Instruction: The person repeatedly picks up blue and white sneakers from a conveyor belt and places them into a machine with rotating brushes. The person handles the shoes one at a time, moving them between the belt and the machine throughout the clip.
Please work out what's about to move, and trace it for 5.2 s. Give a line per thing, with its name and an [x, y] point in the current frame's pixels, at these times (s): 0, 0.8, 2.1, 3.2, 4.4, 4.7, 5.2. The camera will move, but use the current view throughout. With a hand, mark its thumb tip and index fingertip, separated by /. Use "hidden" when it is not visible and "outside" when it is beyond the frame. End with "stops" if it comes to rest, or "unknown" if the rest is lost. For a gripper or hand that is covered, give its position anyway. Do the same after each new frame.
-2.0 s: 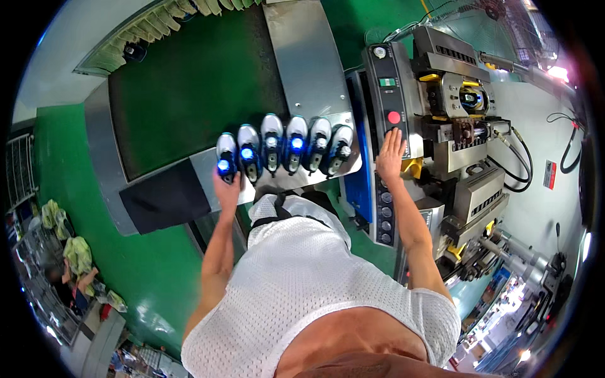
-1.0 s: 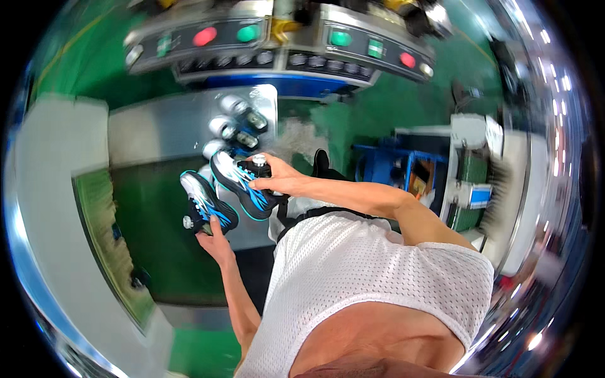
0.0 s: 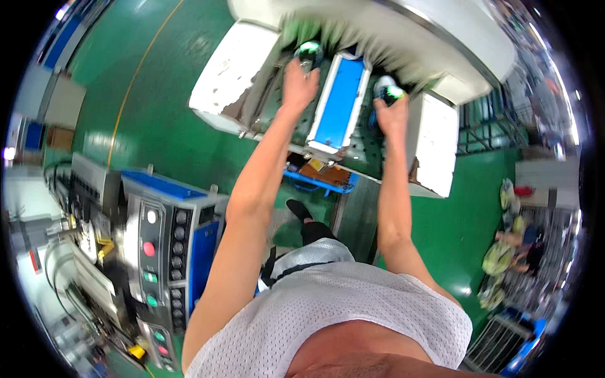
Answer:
blue and white sneaker: [308, 56] hidden hidden [323, 44] stops
blue and white sneaker: [388, 94] hidden hidden [396, 81] stops
blue and white sneaker: hidden hidden hidden [99, 201] [271, 340] [256, 330] [261, 329]
blue and white sneaker: [253, 308] [253, 308] [274, 356] [156, 214] [104, 170] [103, 245] hidden
left hand: [317, 71]/[300, 60] [275, 360]/[275, 361] [275, 353]/[277, 355] [108, 194]/[104, 204] [280, 340]/[285, 349] [263, 316]/[266, 325] [270, 319]/[272, 322]
right hand: [378, 100]/[399, 93] [235, 247]/[225, 237] [244, 328]/[236, 318] [172, 218]/[177, 218] [110, 176]/[110, 162] [148, 262]/[129, 258] [241, 326]/[228, 331]

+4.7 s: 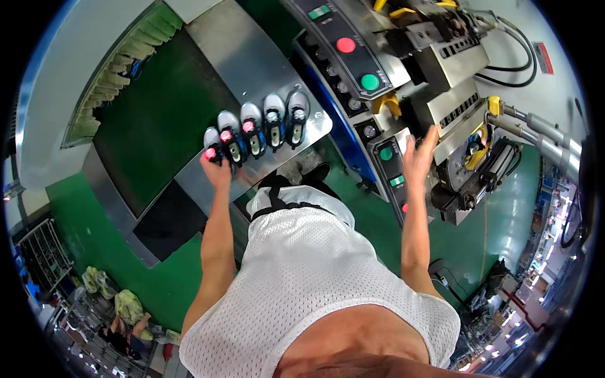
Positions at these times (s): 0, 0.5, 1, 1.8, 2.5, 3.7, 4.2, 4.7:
blue and white sneaker: [231, 137] [231, 137] [231, 137] [355, 346] [369, 365] stops
blue and white sneaker: [214, 147] [205, 148] [198, 141] [389, 344] [403, 345] stops
blue and white sneaker: [135, 69] [135, 69] [135, 69] hidden hidden [154, 56] [221, 107] [392, 86]
left hand: [223, 157]/[209, 151] [216, 166]/[207, 158] [193, 149]/[186, 142] [376, 306]/[389, 299] [354, 295]/[363, 292] [155, 69]/[149, 61] [207, 114]/[210, 104] [371, 14]/[380, 2]
right hand: [410, 138]/[435, 126] [244, 157]/[244, 128] [229, 146]/[237, 135] [346, 339]/[344, 343] [375, 327]/[383, 332] [331, 195]/[334, 198] [253, 114]/[256, 119] [406, 116]/[375, 89]

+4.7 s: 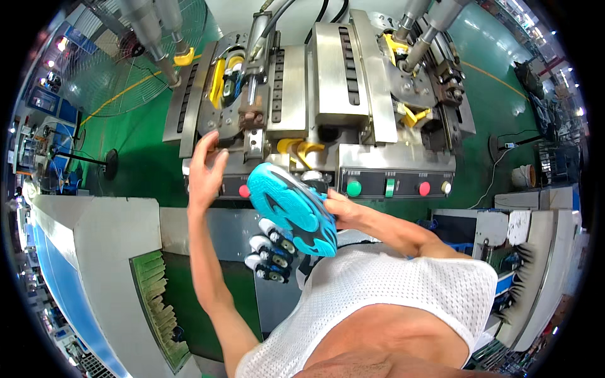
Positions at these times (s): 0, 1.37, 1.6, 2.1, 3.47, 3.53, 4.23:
blue and white sneaker: [266, 269] [266, 269] [266, 269] [266, 269] [427, 267] [442, 274] [500, 304]
blue and white sneaker: [231, 80] [248, 299] [263, 299] [267, 292] [401, 255] [423, 260] [511, 260]
blue and white sneaker: [293, 209] [238, 70] [244, 69] [213, 103] hidden hidden hidden
left hand: [225, 154]/[216, 135] [250, 304]/[241, 311] [271, 297]/[264, 304] [279, 290]/[270, 299] [389, 269]/[386, 253] [411, 271]/[412, 255] [501, 266]/[508, 252]
right hand: [326, 203]/[294, 200] [236, 79]/[247, 75] [230, 73]/[237, 72] [277, 202]/[258, 183] [424, 281]/[428, 266] [441, 286]/[445, 274] [496, 301]/[499, 307]

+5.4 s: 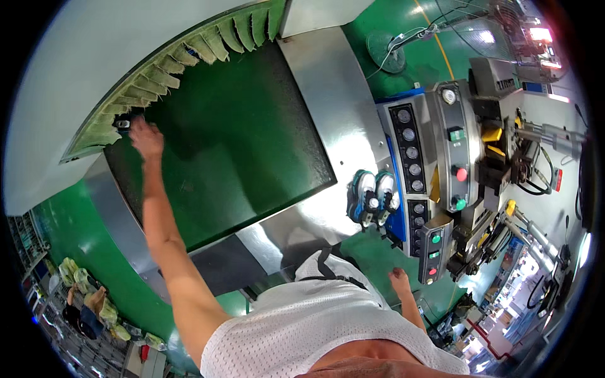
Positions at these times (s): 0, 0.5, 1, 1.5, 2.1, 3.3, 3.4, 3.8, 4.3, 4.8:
blue and white sneaker: hidden hidden hidden [504, 269] [481, 216] [341, 191] [344, 190] [343, 199] stops
blue and white sneaker: [127, 123] [138, 129] [349, 218] [460, 287] [457, 301] [497, 240] [497, 240] hidden hidden hidden
blue and white sneaker: hidden hidden hidden hidden hidden [187, 65] [187, 65] [187, 65] [189, 54] [266, 160]
left hand: [150, 126]/[137, 116] [127, 135]/[121, 131] [328, 220]/[332, 207] [484, 263]/[496, 256] [480, 214]/[483, 203] [335, 203]/[323, 189] [341, 202]/[330, 187] [285, 151]/[279, 138] [199, 57]/[188, 45] [261, 160]/[252, 149]
right hand: [391, 273]/[394, 269] [400, 281]/[399, 281] [342, 243]/[356, 215] [446, 288]/[445, 275] [442, 303]/[438, 298] [468, 228]/[481, 223] [438, 230]/[457, 222] [396, 213]/[412, 202] [381, 200]/[393, 192] [373, 192]/[383, 180]

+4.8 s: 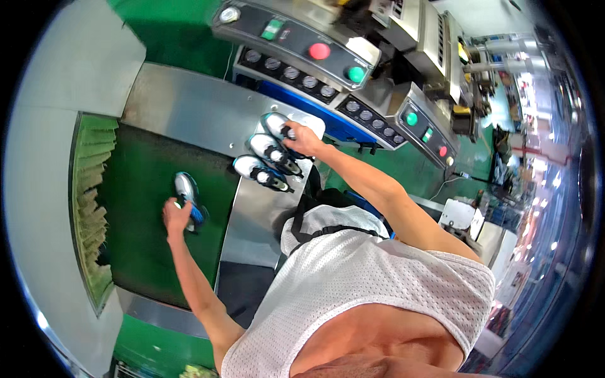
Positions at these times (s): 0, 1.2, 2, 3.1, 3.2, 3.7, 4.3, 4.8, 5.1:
blue and white sneaker: [261, 174] [261, 174] [261, 174] [261, 174] [261, 174] [256, 171] [299, 193] [439, 278] [435, 300]
blue and white sneaker: hidden outside outside [235, 201] [238, 202] [241, 212] [267, 201] [448, 264] [463, 268]
blue and white sneaker: [188, 199] [431, 87] [424, 41] outside outside outside hidden hidden hidden
left hand: [186, 202]/[176, 200] outside outside [249, 205]/[233, 212] [251, 205]/[234, 212] [247, 219]/[236, 219] [259, 215]/[243, 202] [436, 262]/[441, 246] [455, 269]/[462, 261]
right hand: [284, 143]/[287, 125] [440, 109]/[409, 89] [426, 55]/[410, 47] outside [326, 30]/[331, 2] [272, 187]/[255, 163] [309, 205]/[316, 183] [438, 287]/[437, 287] [438, 299]/[438, 305]

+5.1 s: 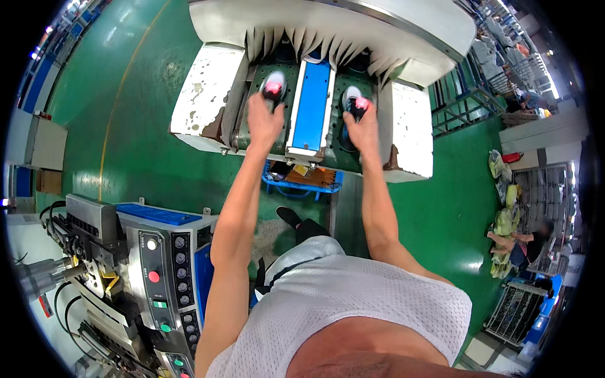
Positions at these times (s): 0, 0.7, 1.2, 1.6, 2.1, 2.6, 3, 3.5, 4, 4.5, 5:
blue and white sneaker: [353, 112] [364, 81] [364, 81] [364, 81] [364, 81] [364, 81] [364, 81] [364, 81] hidden hidden hidden
blue and white sneaker: [272, 92] [286, 68] [286, 68] [286, 68] [286, 68] [286, 68] [286, 68] [286, 68] hidden hidden hidden
blue and white sneaker: hidden hidden hidden hidden hidden hidden [99, 251] [99, 251] [109, 250] [182, 329] [264, 338]
blue and white sneaker: outside outside outside outside outside outside outside [117, 327] [97, 276] [92, 245] [89, 244]
left hand: [280, 105]/[263, 93] [240, 324]/[239, 323] [314, 357]/[314, 364] outside outside [306, 366]/[305, 368] [255, 373]/[250, 376] [105, 292]/[95, 291] [103, 243]/[104, 251] [192, 343]/[180, 343] [262, 338]/[268, 347]
right hand: [347, 115]/[364, 101] [226, 251]/[216, 238] [230, 288]/[220, 280] [221, 274]/[216, 264] [224, 277]/[222, 269] [236, 323]/[230, 315] [253, 366]/[236, 363] [157, 298]/[150, 283] [150, 257]/[151, 247] [99, 242]/[96, 226] [96, 247]/[89, 231]

